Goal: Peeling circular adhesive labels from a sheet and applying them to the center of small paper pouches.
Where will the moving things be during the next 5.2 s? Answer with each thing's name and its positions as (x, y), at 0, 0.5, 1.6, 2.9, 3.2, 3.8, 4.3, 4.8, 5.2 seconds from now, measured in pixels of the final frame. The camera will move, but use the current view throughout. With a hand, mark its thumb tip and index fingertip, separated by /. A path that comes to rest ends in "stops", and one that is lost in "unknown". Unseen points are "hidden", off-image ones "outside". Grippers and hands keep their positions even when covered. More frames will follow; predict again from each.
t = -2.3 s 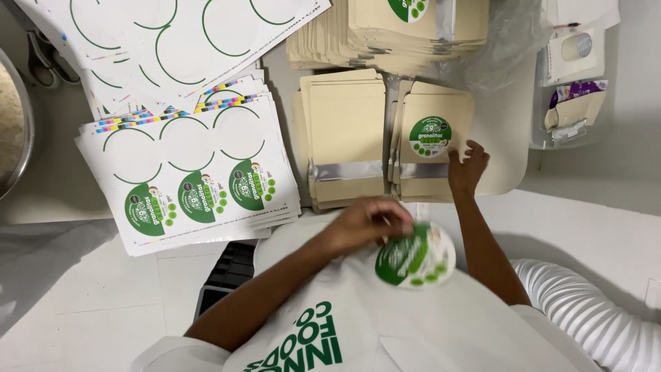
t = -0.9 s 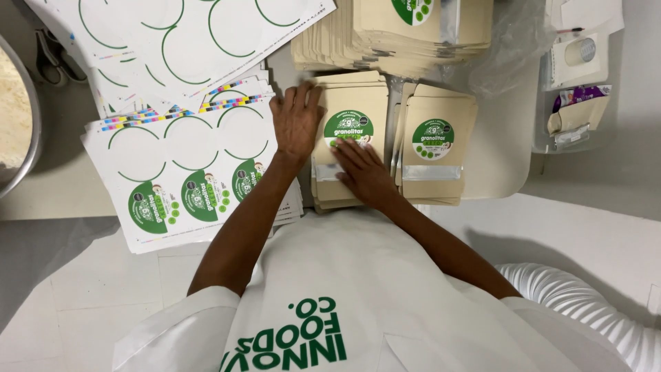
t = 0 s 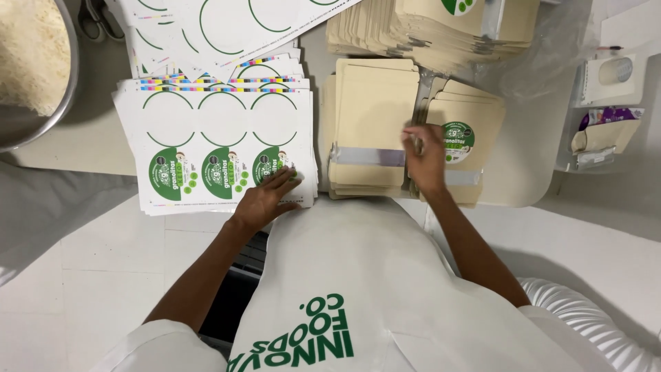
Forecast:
round green and white label: (272, 167) (293, 161) (425, 263) stops
round green and white label: (224, 173) (246, 174) (331, 137) (332, 258) stops
round green and white label: (172, 173) (197, 187) (286, 173) (285, 144) (155, 85) (342, 126) (380, 119) (379, 115) (407, 124)
white label backing sheet: (219, 145) (236, 154) (320, 117) (371, 49) (271, 29) (219, 7) stops
kraft paper pouch: (374, 126) (374, 126) (374, 126) (374, 126) (374, 126) (374, 126) (374, 126) (374, 126) (406, 131)
left hand: (298, 206)/(301, 182) (320, 192)/(318, 184) (358, 170)/(346, 146) (274, 134)/(279, 132) (119, 97)/(148, 99) (329, 133)/(293, 106) (365, 106)/(357, 107) (351, 89)/(351, 63) (377, 123)/(366, 94)
right hand: (404, 135)/(405, 130) (314, 175)/(313, 172) (359, 145)/(361, 136) (317, 121)/(317, 97) (296, 51)/(304, 37) (362, 120)/(364, 123) (397, 120)/(400, 123) (354, 153)/(355, 123) (430, 134)/(434, 127)

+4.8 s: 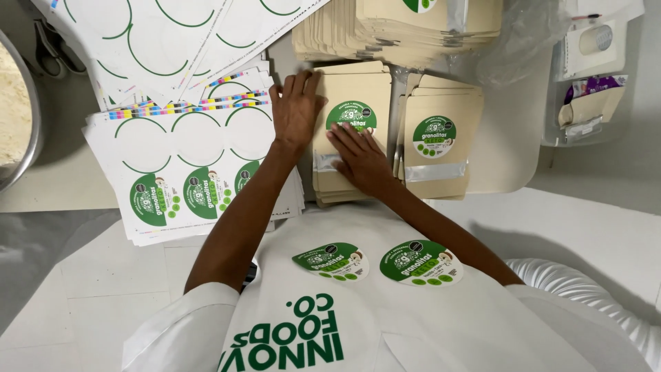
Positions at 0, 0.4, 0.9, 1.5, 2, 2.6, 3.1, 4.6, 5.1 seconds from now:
round green and white label: (421, 263) (421, 263) (421, 263) (421, 263) (421, 263) (421, 263) (420, 235) (348, 128) (428, 132)
round green and white label: (330, 261) (330, 261) (332, 262) (352, 153) (348, 115) (357, 120) (436, 136) (436, 136) hidden
round green and white label: (351, 123) (381, 130) (438, 134) (438, 134) (438, 134) (438, 134) hidden hidden hidden
kraft paper pouch: (351, 132) (380, 136) (443, 142) (443, 142) (443, 142) (443, 142) hidden hidden hidden
kraft paper pouch: hidden (347, 125) (347, 125) (347, 125) (347, 125) (357, 132) (438, 144) (441, 142) hidden
kraft paper pouch: hidden hidden hidden hidden hidden hidden (347, 137) (347, 137) (433, 142)
left hand: (322, 98)/(318, 72) (347, 135)/(333, 106) (342, 247)/(340, 240) (301, 119)/(317, 143) (331, 100)/(325, 101) (327, 86)/(320, 81) (409, 210)/(415, 200) (321, 106)/(315, 97) (279, 224)/(283, 192)
right hand: (332, 163)/(329, 133) (408, 133)/(411, 126) (384, 140)/(387, 140) (370, 130)/(368, 134) (362, 98)/(373, 99) (385, 133)/(396, 122) (453, 142)/(468, 138) (366, 156)/(385, 127) (466, 135)/(479, 130)

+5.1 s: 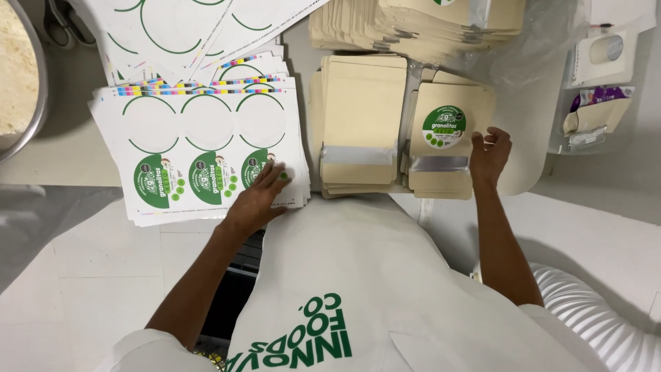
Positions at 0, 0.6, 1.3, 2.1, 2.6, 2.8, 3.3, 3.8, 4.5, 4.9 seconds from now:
round green and white label: (260, 172) (300, 143) (412, 261) stops
round green and white label: (213, 178) (268, 161) (311, 137) (295, 130) (334, 262) stops
round green and white label: (159, 181) (222, 180) (262, 170) (268, 181) (271, 184) (267, 155) (179, 99) (238, 121) (375, 124) (369, 116)
white label backing sheet: (205, 151) (252, 136) (302, 113) (328, 105) (299, 112) (298, 88) (254, 36) (202, 20) stops
left hand: (286, 212)/(292, 179) (311, 174)/(307, 165) (371, 259)/(381, 251) (257, 145)/(263, 145) (286, 233)/(289, 214) (282, 180)/(276, 165) (141, 110)/(162, 111) (242, 154)/(236, 123) (348, 102)/(338, 112) (351, 104)/(344, 106)
right hand: (478, 135)/(491, 130) (316, 172)/(306, 160) (343, 146)/(343, 133) (329, 157)/(325, 139) (309, 163)/(309, 156) (291, 164)/(289, 137) (283, 64)/(287, 69) (251, 86)/(266, 101) (385, 115)/(388, 120) (378, 109)/(385, 112)

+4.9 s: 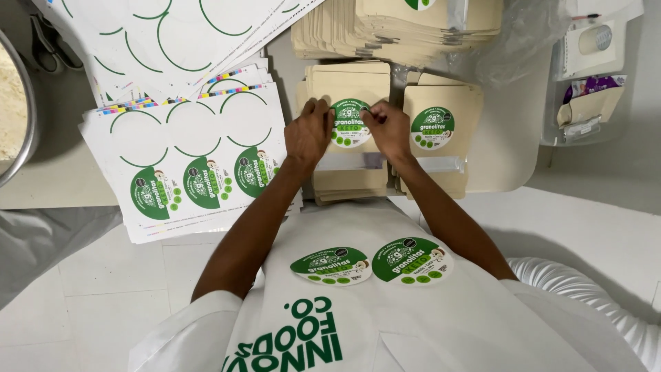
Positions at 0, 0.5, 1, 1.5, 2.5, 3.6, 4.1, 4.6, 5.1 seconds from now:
round green and white label: (411, 261) (411, 261) (411, 261) (411, 261) (411, 261) (399, 198) (355, 125) (352, 120) (358, 125)
round green and white label: (330, 267) (330, 267) (330, 267) (332, 268) (346, 118) (439, 135) stops
round green and white label: (349, 123) (348, 119) (423, 124) (425, 133) (425, 133) hidden hidden hidden hidden
kraft paper pouch: (350, 130) (350, 130) (423, 134) (432, 142) (432, 142) hidden hidden hidden hidden
left hand: (332, 111)/(326, 114) (321, 94)/(321, 68) (343, 183)/(340, 184) (314, 241)/(323, 232) (325, 95)/(316, 71) (386, 177)/(387, 168) (339, 124)/(328, 131) (325, 103)/(317, 94) (325, 96)/(327, 93)
right hand: (361, 114)/(367, 116) (345, 172)/(338, 143) (449, 138)/(454, 127) (336, 253)/(343, 254) (355, 112)/(356, 89) (439, 132)/(437, 131) (376, 122)/(379, 124) (375, 115)/(387, 110) (375, 150)/(400, 126)

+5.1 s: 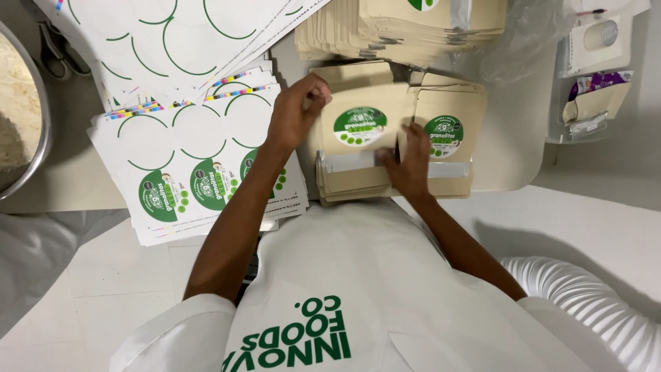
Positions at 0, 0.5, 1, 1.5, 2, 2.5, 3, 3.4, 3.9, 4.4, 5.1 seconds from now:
round green and white label: (360, 126) (437, 128) stops
round green and white label: (258, 173) (258, 173) (258, 173) (283, 159) (305, 143) (409, 260) stops
round green and white label: (213, 184) (213, 184) (213, 184) (246, 183) (293, 132) (308, 140) (244, 143) (329, 261) stops
round green and white label: (163, 195) (163, 195) (163, 195) (200, 203) (248, 162) (267, 174) (278, 176) (278, 180) (198, 115) (262, 122) (359, 115)
white label backing sheet: (198, 160) (198, 160) (202, 169) (216, 176) (279, 120) (290, 136) (291, 121) (307, 128) (231, 74) (187, 52) (187, 52)
kraft paper pouch: (362, 136) (439, 141) stops
left hand: (328, 97)/(330, 95) (290, 212)/(291, 178) (289, 219)/(291, 196) (291, 193)/(289, 182) (281, 197)/(283, 201) (308, 180)/(304, 164) (193, 180)/(204, 205) (289, 207)/(275, 188) (146, 151)/(165, 156) (227, 171)/(224, 149) (339, 107)/(331, 109)
right hand: (378, 150)/(402, 126) (462, 139)/(470, 133) (382, 143)/(379, 138) (295, 188)/(289, 176) (369, 161)/(365, 149) (323, 162)/(319, 158) (366, 150)/(360, 135) (303, 185)/(301, 167) (269, 101)/(273, 88) (244, 111)/(255, 119) (374, 111)/(376, 113)

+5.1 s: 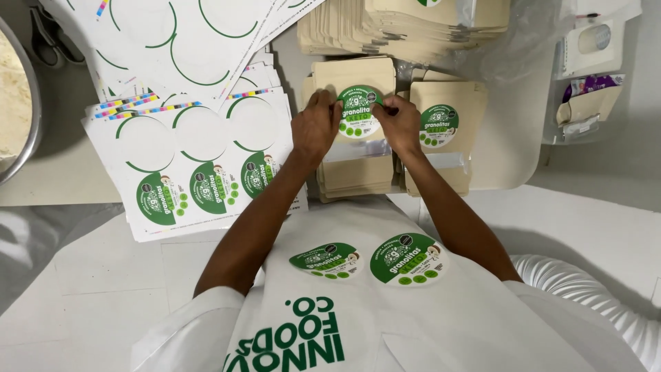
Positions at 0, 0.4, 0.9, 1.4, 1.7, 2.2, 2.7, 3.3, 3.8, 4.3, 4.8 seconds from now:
round green and white label: (408, 259) (408, 259) (408, 259) (408, 259) (408, 259) (408, 259) (408, 259) (409, 264) (364, 150) (356, 117) (354, 117)
round green and white label: (325, 260) (325, 260) (325, 260) (325, 260) (336, 221) (358, 114) (352, 113) (439, 127) (445, 126) stops
round green and white label: (358, 112) (348, 112) (377, 121) hidden hidden hidden hidden hidden hidden hidden hidden
kraft paper pouch: (355, 124) (355, 124) (376, 129) (445, 136) (445, 136) (445, 136) (445, 136) hidden hidden hidden hidden
kraft paper pouch: hidden hidden hidden (359, 125) (359, 125) (359, 125) (359, 125) (440, 136) (449, 136) stops
left hand: (340, 102)/(332, 104) (327, 86)/(319, 60) (342, 100)/(334, 82) (314, 131)/(312, 124) (314, 132)/(315, 133) (344, 101)/(336, 111) (328, 88)/(323, 65) (436, 262)/(425, 255) (379, 134)/(365, 95) (341, 120)/(333, 122) (323, 92)/(326, 71)
right hand: (375, 107)/(377, 110) (348, 121)/(347, 92) (408, 127)/(408, 123) (339, 233)/(352, 239) (353, 201)/(345, 194) (376, 99)/(377, 97) (342, 151)/(334, 125) (463, 149)/(468, 143) (386, 141)/(389, 139) (374, 115)/(380, 115) (342, 162)/(340, 138)

